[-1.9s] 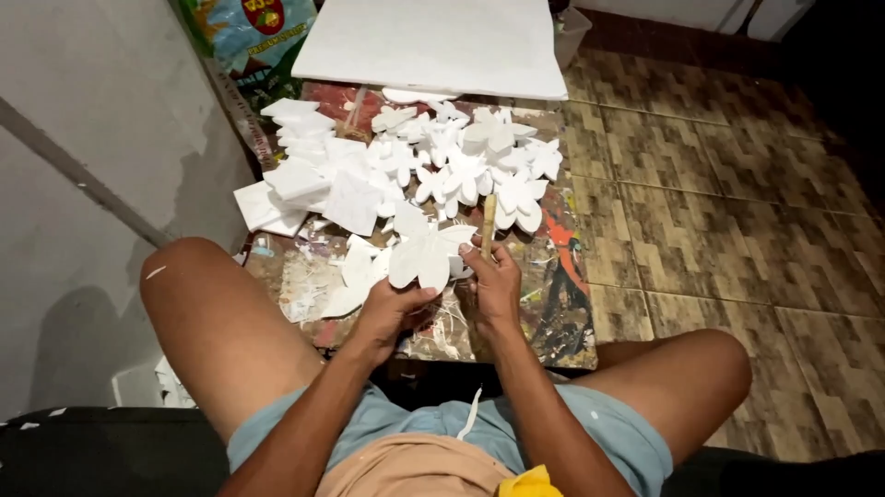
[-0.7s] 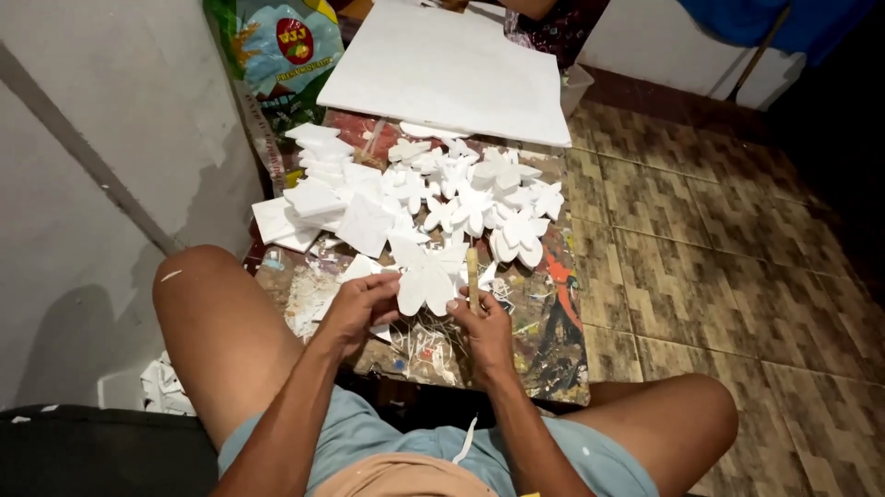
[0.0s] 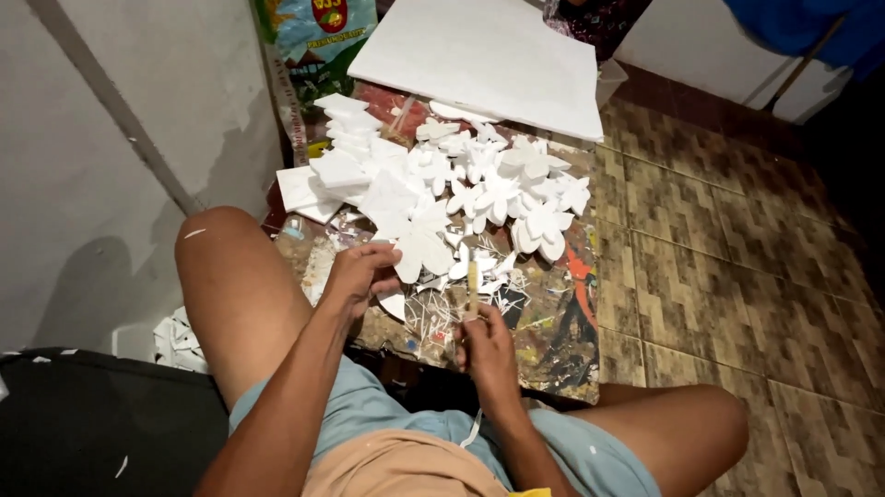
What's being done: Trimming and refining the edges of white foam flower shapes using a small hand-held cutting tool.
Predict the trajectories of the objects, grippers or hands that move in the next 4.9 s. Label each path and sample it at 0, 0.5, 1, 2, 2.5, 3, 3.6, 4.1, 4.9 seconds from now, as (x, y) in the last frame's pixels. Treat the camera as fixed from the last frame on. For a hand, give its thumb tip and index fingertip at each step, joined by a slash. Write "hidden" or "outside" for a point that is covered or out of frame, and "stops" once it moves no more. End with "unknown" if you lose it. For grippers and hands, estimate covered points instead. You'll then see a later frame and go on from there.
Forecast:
white foam butterfly cutout: (416, 240) (416, 237) (418, 234) (417, 235) (415, 236) (413, 232) (405, 226) stops
craft knife with tan handle: (473, 287) (436, 286) (432, 284) (429, 278) (429, 279) (429, 282) (423, 290) (439, 273) (417, 274)
right hand: (470, 318)/(460, 312) (439, 318)/(442, 293) (436, 315)/(438, 288) (434, 313)/(438, 285) (434, 311)/(437, 286) (432, 314)/(436, 290) (423, 325)/(431, 302) (441, 312)/(444, 281) (425, 317)/(426, 279)

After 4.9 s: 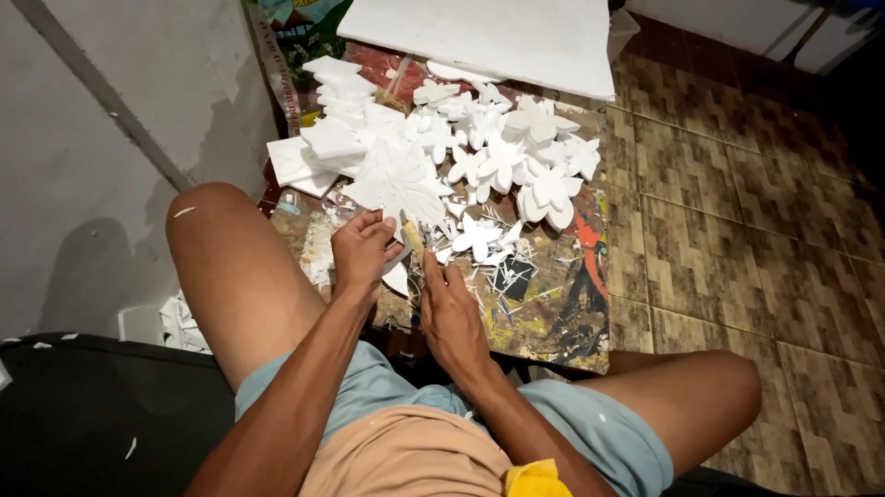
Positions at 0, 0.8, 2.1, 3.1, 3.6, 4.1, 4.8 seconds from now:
craft knife with tan handle: (415, 243) (413, 241) (412, 254) (443, 246) (428, 253) (421, 262) (498, 244)
right hand: (425, 288)/(424, 248) (425, 287)/(425, 248) (413, 298)/(420, 261) (456, 285)/(452, 256) (445, 292)/(440, 264) (440, 300)/(434, 270) (492, 276)/(489, 262)

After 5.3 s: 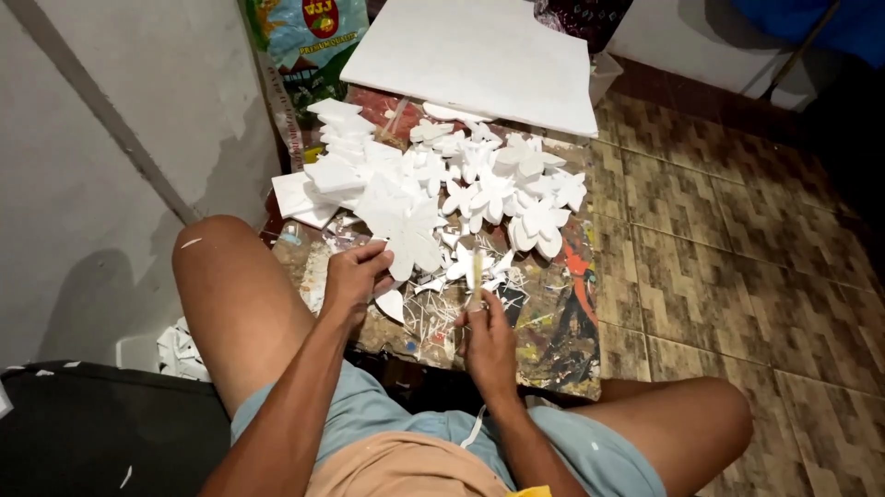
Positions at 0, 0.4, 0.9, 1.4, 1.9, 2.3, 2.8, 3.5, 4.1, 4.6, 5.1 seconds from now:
craft knife with tan handle: (477, 275) (420, 283) (416, 281) (414, 282) (411, 293) (437, 280) (420, 280) (418, 280) (417, 283) stops
right hand: (472, 307)/(473, 293) (420, 323)/(426, 292) (418, 318)/(424, 287) (416, 319)/(425, 287) (417, 330)/(421, 300) (444, 322)/(445, 287) (431, 315)/(431, 287) (427, 316)/(428, 287) (425, 319)/(427, 288) stops

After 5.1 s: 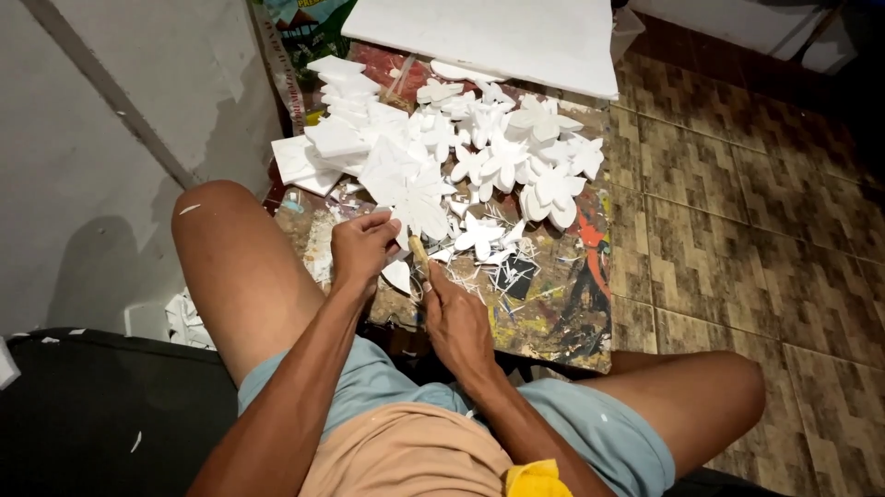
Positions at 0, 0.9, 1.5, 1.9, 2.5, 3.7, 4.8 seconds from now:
craft knife with tan handle: (420, 257) (436, 256) (428, 265) (440, 226) (438, 214) (490, 220) (470, 221)
left hand: (395, 220)/(386, 215) (397, 218)/(387, 216) (396, 220)/(387, 216) (403, 227)/(394, 222) (417, 231)/(412, 223) (399, 224)/(403, 211) (397, 221)/(399, 212)
right hand: (429, 291)/(429, 263) (448, 287)/(447, 266) (434, 293)/(427, 279) (420, 254)/(428, 253) (425, 245)/(425, 253) (466, 242)/(465, 247) (461, 243)/(450, 254)

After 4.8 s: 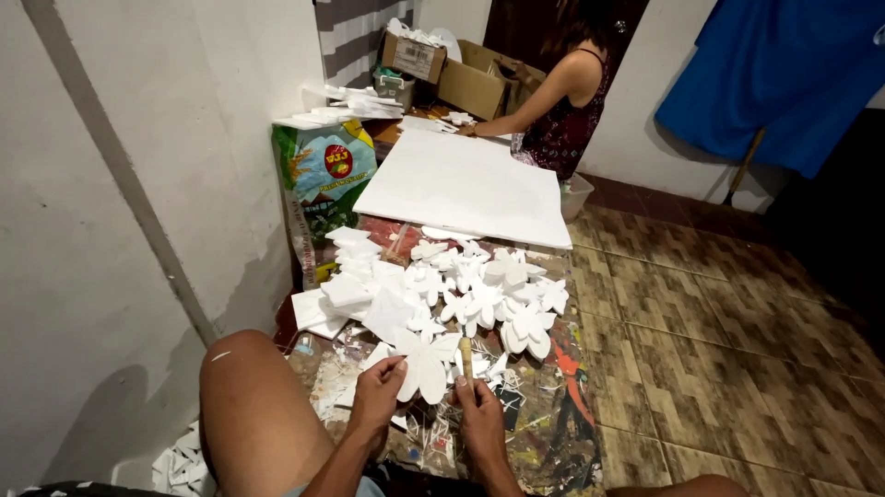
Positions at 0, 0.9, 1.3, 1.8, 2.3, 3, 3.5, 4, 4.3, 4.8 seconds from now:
white foam butterfly cutout: (423, 363) (435, 359) (435, 360) (435, 362) (436, 362) (433, 363) (432, 363) (427, 366) (441, 363) (450, 367)
craft knife with tan handle: (467, 364) (478, 367) (477, 364) (475, 367) (476, 365) (469, 369) (468, 367) (464, 370) (486, 369) (497, 373)
left hand: (403, 368)/(405, 359) (418, 377)/(416, 362) (413, 370)/(415, 364) (412, 371)/(413, 363) (415, 379)/(413, 362) (411, 376)/(410, 365) (412, 371)/(411, 367) (405, 372)/(411, 377) (400, 367)/(413, 374) (422, 378)/(424, 366)
right hand: (460, 385)/(452, 396) (462, 386)/(458, 388) (456, 388)/(458, 379) (456, 391)/(457, 380) (459, 392)/(458, 379) (449, 395)/(452, 382) (449, 392)/(450, 383) (447, 398)/(448, 385) (469, 396)/(467, 384) (474, 399)/(474, 389)

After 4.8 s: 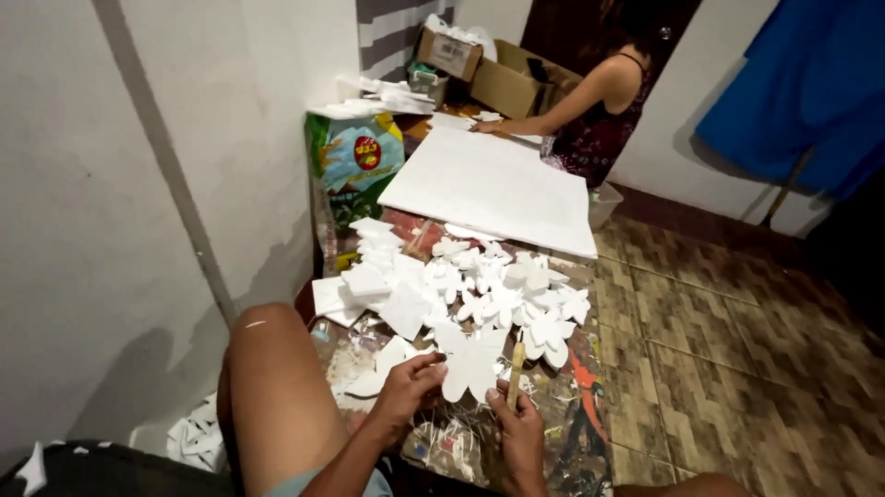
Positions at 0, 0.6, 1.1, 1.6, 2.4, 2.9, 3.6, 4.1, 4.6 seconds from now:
white foam butterfly cutout: (470, 362) (461, 349) (455, 361) (481, 371) (463, 342) (463, 337) (454, 299) (450, 332) (481, 359)
craft knife with tan handle: (516, 373) (540, 367) (509, 375) (528, 372) (535, 370) (517, 367) (539, 377) (513, 369) (548, 373)
left hand: (443, 370)/(444, 359) (439, 364)/(438, 350) (445, 379)/(442, 368) (460, 370)/(455, 367) (438, 370)/(435, 363) (442, 371)/(441, 366) (441, 339)/(433, 324) (433, 370)/(428, 360) (454, 390)/(453, 373)
right hand: (491, 396)/(491, 386) (527, 381)/(520, 403) (490, 395)/(491, 386) (509, 394)/(505, 392) (517, 388)/(512, 384) (499, 388)/(496, 383) (526, 390)/(500, 382) (491, 394)/(488, 382) (520, 384)/(527, 370)

